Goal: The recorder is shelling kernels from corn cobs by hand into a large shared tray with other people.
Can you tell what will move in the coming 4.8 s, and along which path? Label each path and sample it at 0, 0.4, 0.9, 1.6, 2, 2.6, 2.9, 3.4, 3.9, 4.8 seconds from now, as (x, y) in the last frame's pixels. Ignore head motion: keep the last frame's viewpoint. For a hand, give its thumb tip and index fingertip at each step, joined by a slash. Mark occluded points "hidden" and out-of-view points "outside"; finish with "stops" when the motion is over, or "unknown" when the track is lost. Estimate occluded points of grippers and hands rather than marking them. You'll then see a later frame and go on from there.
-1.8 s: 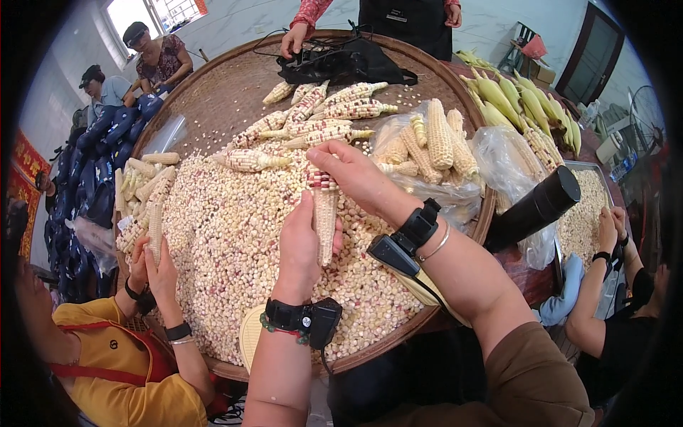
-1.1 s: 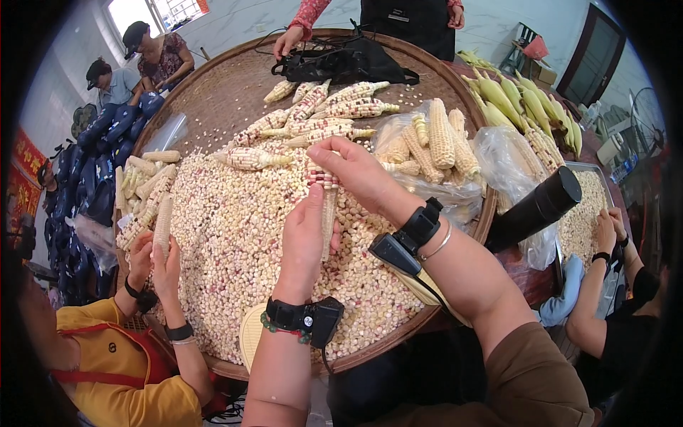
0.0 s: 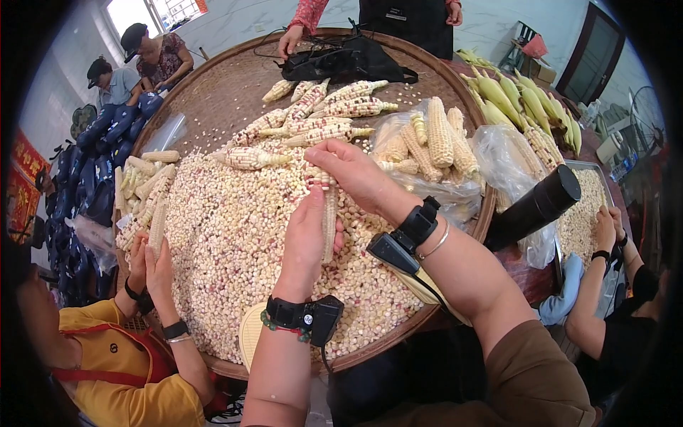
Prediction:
left hand: (314, 187)/(335, 201) (312, 187)/(336, 202) (311, 190)/(335, 207) (319, 190)/(336, 203) (304, 189)/(330, 199) (309, 186)/(333, 201) (311, 189)/(333, 202) (299, 188)/(329, 195) stops

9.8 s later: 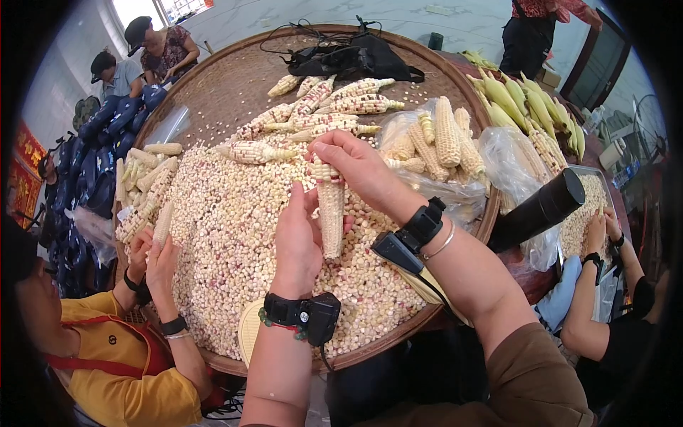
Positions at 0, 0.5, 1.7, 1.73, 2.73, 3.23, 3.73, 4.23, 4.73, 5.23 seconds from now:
left hand: (301, 183)/(330, 186) (309, 181)/(339, 192) (322, 182)/(345, 193) (321, 182)/(345, 191) (324, 186)/(345, 196) (320, 182)/(341, 199) (314, 182)/(341, 197) (303, 179)/(341, 199) stops

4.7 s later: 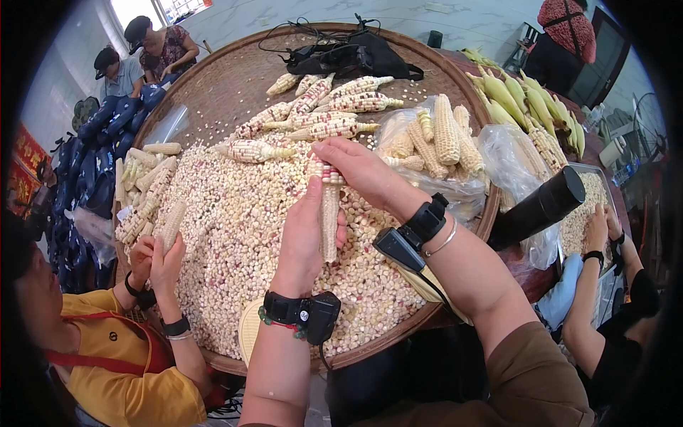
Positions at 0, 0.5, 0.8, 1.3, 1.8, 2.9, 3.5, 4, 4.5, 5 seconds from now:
right hand: (315, 149)/(310, 158) (318, 150)/(313, 163) (316, 150)/(312, 163) (322, 144)/(315, 160) (317, 150)/(312, 164) (316, 151)/(313, 166) (319, 146)/(316, 164) (318, 149)/(315, 162) (324, 139)/(312, 159) (322, 142)/(315, 164)

